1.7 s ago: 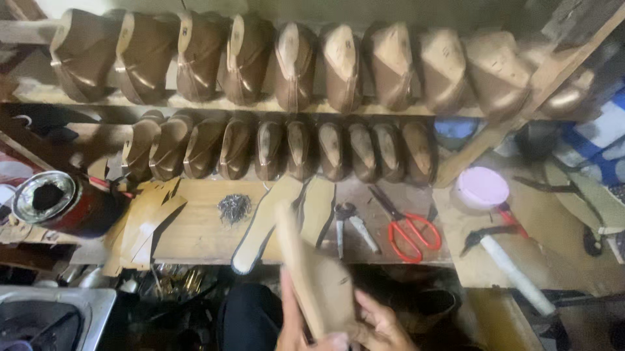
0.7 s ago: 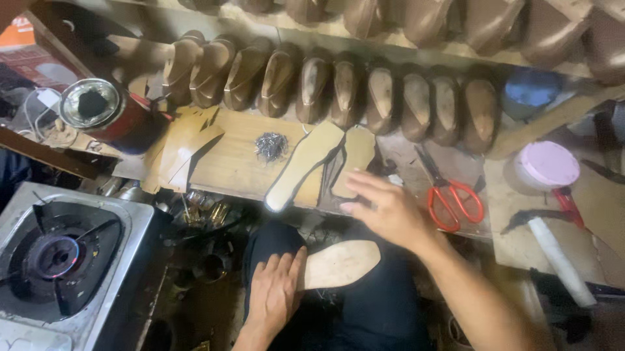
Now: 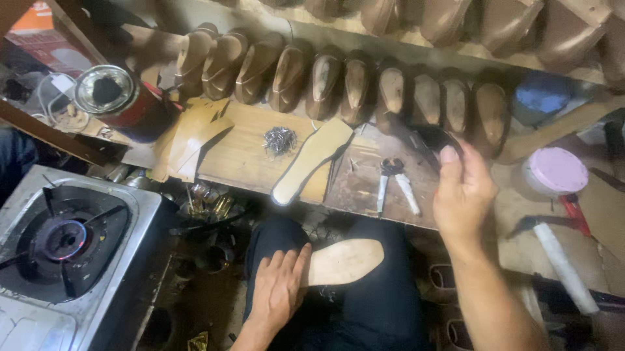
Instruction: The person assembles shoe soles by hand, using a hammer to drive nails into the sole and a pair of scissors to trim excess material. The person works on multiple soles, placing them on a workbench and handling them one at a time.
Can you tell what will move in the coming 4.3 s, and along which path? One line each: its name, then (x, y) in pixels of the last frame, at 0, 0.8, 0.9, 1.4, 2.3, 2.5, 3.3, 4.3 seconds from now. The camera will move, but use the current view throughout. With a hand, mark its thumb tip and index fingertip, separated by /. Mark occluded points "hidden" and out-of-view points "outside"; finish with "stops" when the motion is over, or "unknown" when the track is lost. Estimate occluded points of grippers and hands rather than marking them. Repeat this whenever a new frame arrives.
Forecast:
wooden shoe last: (330, 264) (320, 278) (320, 278) (324, 281) (312, 291) (307, 291) (317, 289) (316, 269)
tan insole with dark edging: (422, 143) (423, 165) (432, 174) (415, 344) outside stops
tan insole with dark edging: hidden (343, 177) (336, 164) (320, 174) stops
brown leather shoe upper: hidden hidden hidden hidden (457, 348) (455, 348) outside (262, 301)
left hand: (302, 284)/(307, 243) (314, 220)/(320, 208) (305, 209)/(307, 194) (316, 312)/(323, 269) (297, 316)/(301, 277) (292, 317)/(296, 277) (303, 309)/(304, 271) (238, 329)/(238, 312)
right hand: (439, 156)/(440, 143) (441, 191)/(446, 173) (446, 204)/(457, 188) outside/(344, 330) (438, 331)/(442, 336) (435, 332)/(440, 338) outside (430, 338)/(428, 337)

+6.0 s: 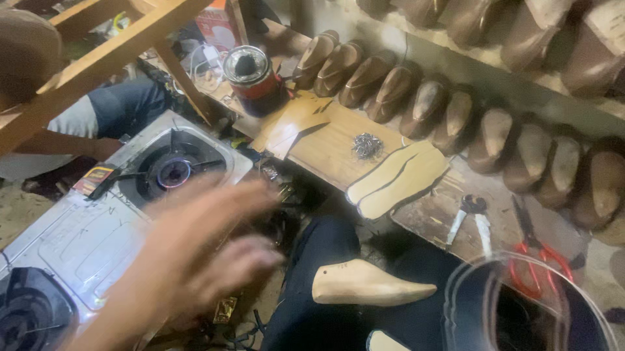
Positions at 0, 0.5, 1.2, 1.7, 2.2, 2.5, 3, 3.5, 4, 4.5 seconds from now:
brown leather shoe upper: (24, 57) (24, 57) (24, 57) (24, 57) (24, 57) (24, 57) (24, 57) outside (63, 75) hidden
brown leather shoe upper: hidden (352, 214) (320, 198) (292, 229) (199, 44) outside (110, 16) (110, 16) (110, 16) hidden
left hand: (255, 255)/(251, 198) (349, 300)/(360, 265) (287, 236)/(293, 227) (231, 218)/(252, 210) (253, 241)/(274, 229) (309, 281)/(321, 269) (55, 172)/(51, 165) (149, 187)/(149, 164) (286, 233)/(284, 207) (231, 195)/(223, 164)

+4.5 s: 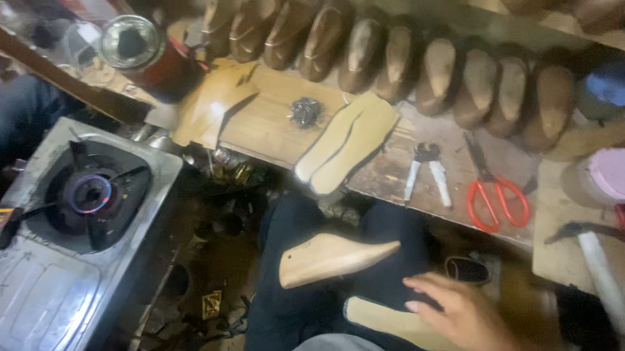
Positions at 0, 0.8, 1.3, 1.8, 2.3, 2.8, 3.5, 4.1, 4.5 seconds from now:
wooden shoe last: (332, 258) (344, 247) (339, 226) (340, 225) (342, 229) (336, 251) (339, 248) (350, 234) (348, 232)
tan insole with dark edging: (400, 324) (405, 306) (354, 236) (348, 233) (350, 236) (338, 272) (344, 267) (354, 251) (356, 248)
left hand: (150, 194)/(128, 160) (305, 271)/(317, 233) (302, 249)/(292, 209) (305, 252)/(297, 210) (309, 238)/(295, 210) (285, 266)/(285, 250) (294, 263)/(294, 245) (313, 243)/(309, 231) (314, 241)/(310, 227)
right hand: (411, 309)/(405, 278) (378, 327)/(368, 289) (333, 253)/(334, 236) (325, 251)/(326, 237) (322, 253)/(319, 238) (398, 274)/(398, 244) (399, 265)/(394, 248) (411, 210)/(417, 197) (355, 146)/(354, 139)

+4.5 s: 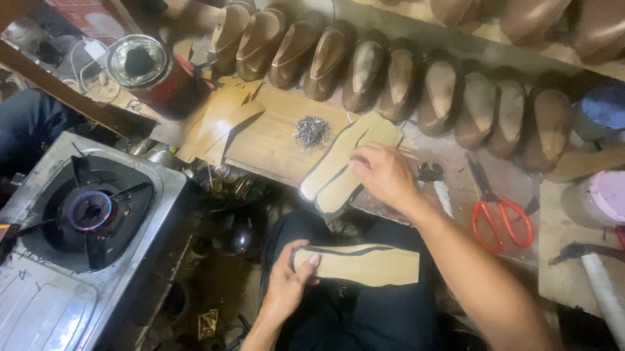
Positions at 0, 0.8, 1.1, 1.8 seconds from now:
right hand: (357, 164)/(355, 157) (361, 173)/(361, 168) (332, 143)/(330, 140) (327, 140)/(335, 138)

